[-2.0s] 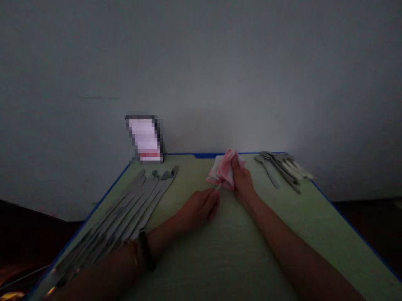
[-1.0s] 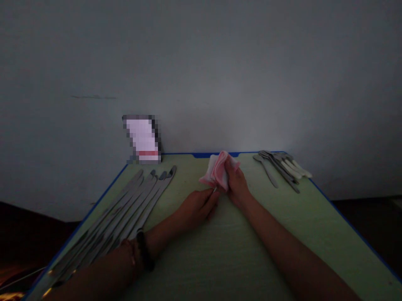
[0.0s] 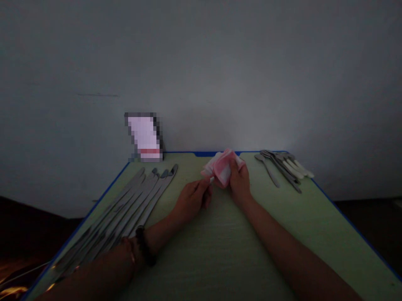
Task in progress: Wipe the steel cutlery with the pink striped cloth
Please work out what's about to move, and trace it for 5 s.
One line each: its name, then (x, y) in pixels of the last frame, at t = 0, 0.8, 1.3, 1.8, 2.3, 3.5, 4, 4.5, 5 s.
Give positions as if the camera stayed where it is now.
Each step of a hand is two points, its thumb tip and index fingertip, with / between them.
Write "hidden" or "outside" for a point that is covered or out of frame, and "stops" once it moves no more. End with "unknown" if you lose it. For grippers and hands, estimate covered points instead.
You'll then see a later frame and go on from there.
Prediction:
pink striped cloth: (217, 172) (212, 176) (216, 178) (216, 178) (216, 178) (212, 181) (211, 182) (206, 180) (235, 160)
steel spoon: (215, 177) (229, 168) (270, 168) hidden hidden hidden hidden hidden hidden
steel table knife: (155, 201) (155, 201) (155, 201) (155, 201) (155, 201) (156, 199) (172, 192) (178, 204) (195, 188)
left hand: (211, 179)/(211, 195) (217, 186)/(218, 203) (219, 191)/(216, 204) (220, 194)/(217, 205) (220, 196)/(218, 205) (185, 195)/(182, 201) (179, 195)/(177, 196) (182, 196)/(182, 200) (201, 185)/(200, 192)

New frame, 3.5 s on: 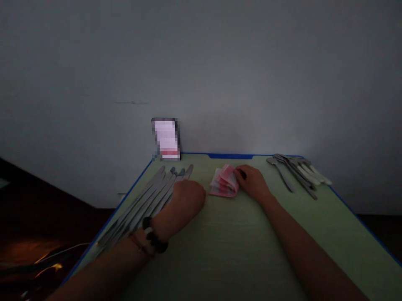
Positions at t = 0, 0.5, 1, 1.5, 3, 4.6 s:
pink striped cloth: (225, 181) (224, 182) (220, 180) (247, 162) (235, 171) (245, 164)
steel table knife: (176, 194) (189, 189) (194, 200) (210, 186) (231, 184) (239, 185)
left hand: (200, 193)/(196, 198) (194, 192)/(192, 193) (197, 194)/(196, 197) (214, 185)/(213, 191) (231, 190)/(233, 196) (235, 196)/(238, 202)
right hand: (236, 172)/(234, 173) (235, 174)/(233, 172) (229, 185)/(228, 172) (257, 165)/(254, 159) (243, 170)/(238, 171) (264, 161)/(253, 158)

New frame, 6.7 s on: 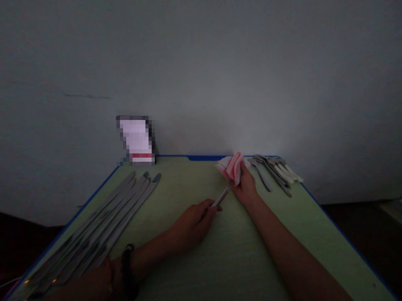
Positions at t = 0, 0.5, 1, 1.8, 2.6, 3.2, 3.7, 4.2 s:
pink striped cloth: (232, 168) (232, 165) (230, 166) (208, 181) (238, 170) (227, 170) (211, 179) (206, 177)
steel table knife: (225, 191) (223, 187) (223, 189) (211, 187) (227, 195) (224, 187) (219, 176) (216, 174)
left hand: (219, 208)/(221, 212) (216, 205)/(220, 208) (217, 207)/(220, 212) (214, 202)/(210, 213) (218, 236)/(228, 213) (218, 210)/(217, 220) (215, 201)/(209, 218) (212, 195)/(207, 214)
right hand: (242, 161)/(236, 159) (241, 161)/(236, 160) (242, 161)/(235, 158) (218, 171)/(213, 178) (240, 164)/(239, 163) (237, 162)/(230, 165) (222, 168)/(217, 173) (213, 173)/(210, 180)

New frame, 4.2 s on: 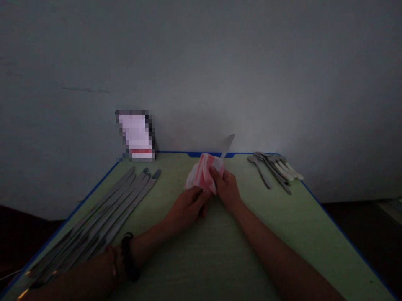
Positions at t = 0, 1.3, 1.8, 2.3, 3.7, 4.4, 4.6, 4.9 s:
pink striped cloth: (205, 174) (227, 166) (231, 165) (215, 171) (231, 167) (237, 166) (230, 168) (219, 170)
steel table knife: (215, 171) (220, 184) (222, 184) (215, 183) (222, 189) (224, 188) (223, 188) (215, 190)
left hand: (211, 192)/(205, 211) (212, 201)/(210, 211) (213, 202)/(212, 210) (211, 201)/(214, 202) (210, 208)/(209, 206) (209, 209)/(208, 207) (209, 207)/(207, 206) (208, 204)/(208, 201)
right hand: (212, 170)/(209, 177) (237, 161)/(230, 169) (234, 162)/(229, 174) (225, 165)/(222, 177) (240, 161)/(232, 169) (248, 159)/(238, 164) unknown

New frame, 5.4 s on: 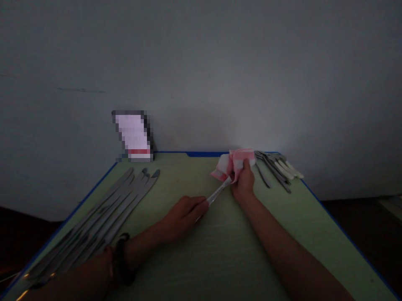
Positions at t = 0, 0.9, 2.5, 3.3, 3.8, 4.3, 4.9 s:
pink striped cloth: (233, 165) (215, 168) (228, 165) (201, 176) (223, 168) (230, 165) hidden
steel table knife: (222, 187) (217, 184) (223, 188) (206, 192) (217, 192) (220, 189) (213, 180)
left hand: (209, 203)/(202, 220) (209, 203)/(206, 218) (214, 215)/(202, 230) (212, 205)/(201, 220) (214, 221)/(202, 233) (215, 213)/(204, 230) (209, 195)/(211, 205)
right hand: (245, 159)/(236, 163) (224, 164)/(220, 175) (239, 157)/(231, 165) (209, 171)/(209, 191) (230, 162)/(227, 173) (239, 158)/(234, 172) unknown

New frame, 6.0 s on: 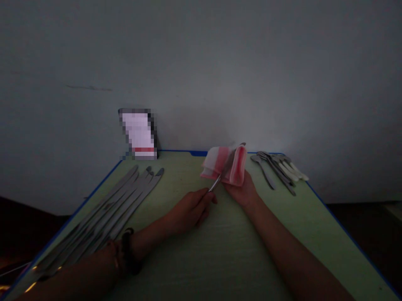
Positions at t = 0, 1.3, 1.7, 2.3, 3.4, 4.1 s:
pink striped cloth: (224, 165) (223, 166) (235, 163) (228, 164) (252, 159) (207, 177)
steel table knife: (220, 177) (221, 185) (226, 185) (222, 184) (224, 177) (220, 171)
left hand: (214, 194)/(215, 205) (214, 199)/(209, 216) (215, 201)/(210, 219) (214, 199)/(207, 216) (210, 194)/(201, 212) (212, 192)/(214, 205)
right hand: (234, 160)/(229, 159) (238, 161)/(226, 175) (250, 158)/(236, 164) (242, 159)/(230, 173) (259, 157)/(250, 161) (225, 161)/(221, 173)

